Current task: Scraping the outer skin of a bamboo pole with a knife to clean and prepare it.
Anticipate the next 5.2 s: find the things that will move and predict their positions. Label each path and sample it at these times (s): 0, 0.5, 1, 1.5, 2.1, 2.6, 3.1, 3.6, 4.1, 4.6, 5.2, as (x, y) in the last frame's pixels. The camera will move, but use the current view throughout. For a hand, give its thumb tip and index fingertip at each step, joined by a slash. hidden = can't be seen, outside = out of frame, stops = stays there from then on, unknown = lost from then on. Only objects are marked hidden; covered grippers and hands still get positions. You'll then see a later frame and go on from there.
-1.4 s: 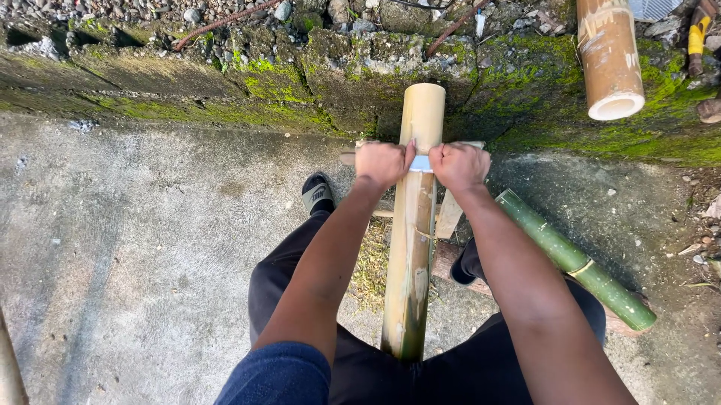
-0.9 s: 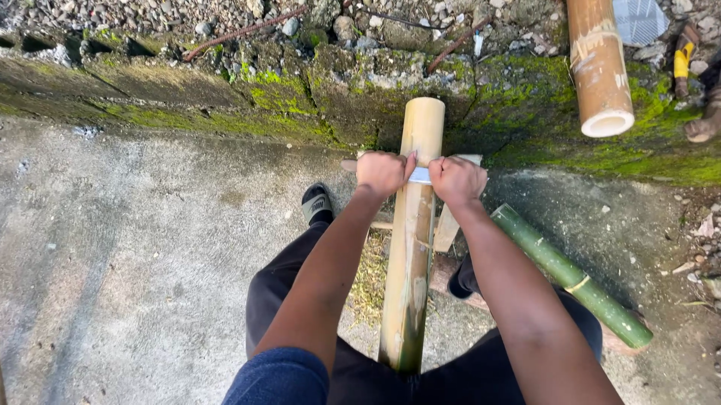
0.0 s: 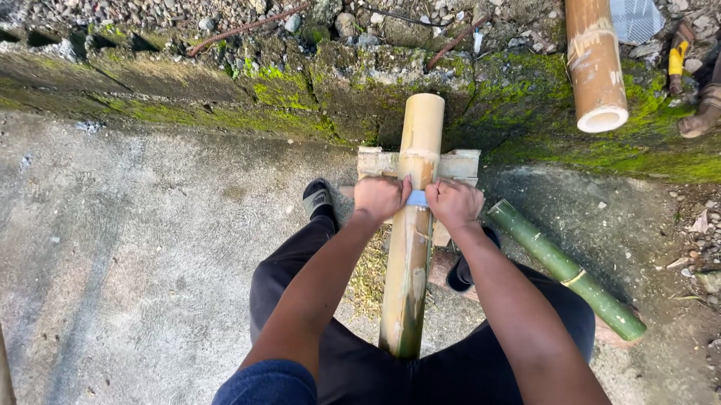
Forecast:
knife with a steel blade and wooden handle: (416, 198) (415, 194) (412, 212) (408, 228) (405, 256) (400, 272) (397, 271) (396, 253) (392, 281) (388, 293) (388, 305)
left hand: (409, 178)/(392, 197) (409, 176)/(391, 194) (405, 194)/(387, 213) (401, 212)/(382, 230) (398, 239)/(381, 255) (392, 254)/(377, 267) (388, 253)/(376, 267) (390, 237)/(374, 256) (383, 266)/(369, 281) (381, 277)/(366, 291) (381, 287)/(366, 300)
right hand: (435, 180)/(438, 189) (436, 179)/(438, 193) (433, 194)/(436, 211) (427, 213)/(431, 224) (426, 240)/(430, 258) (420, 254)/(425, 266) (418, 255)/(423, 267) (415, 241)/(422, 254) (413, 267)/(420, 282) (409, 277)/(415, 291) (406, 288)/(413, 303)

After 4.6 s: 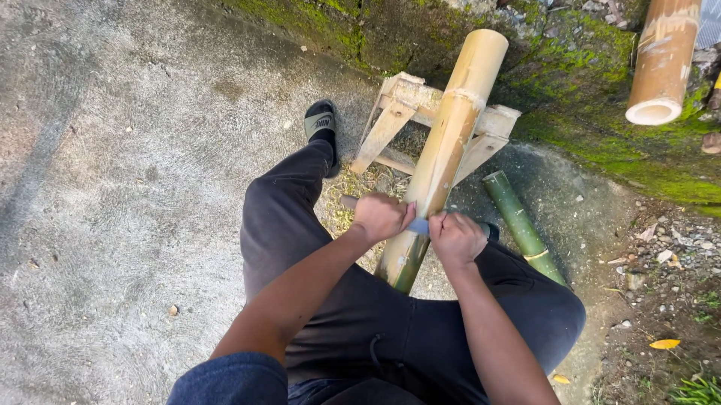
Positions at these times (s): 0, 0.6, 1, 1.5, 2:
knife with a steel blade and wooden handle: (417, 225) (415, 236) (406, 262) (455, 169) (489, 77)
left hand: (415, 207)/(394, 219) (411, 218)/(391, 228) (406, 244)/(386, 252) (458, 154)/(426, 164) (492, 82)/(462, 69)
right hand: (442, 213)/(443, 228) (439, 223)/(440, 238) (431, 248)/(432, 261) (464, 178)/(475, 178) (498, 86)/(508, 84)

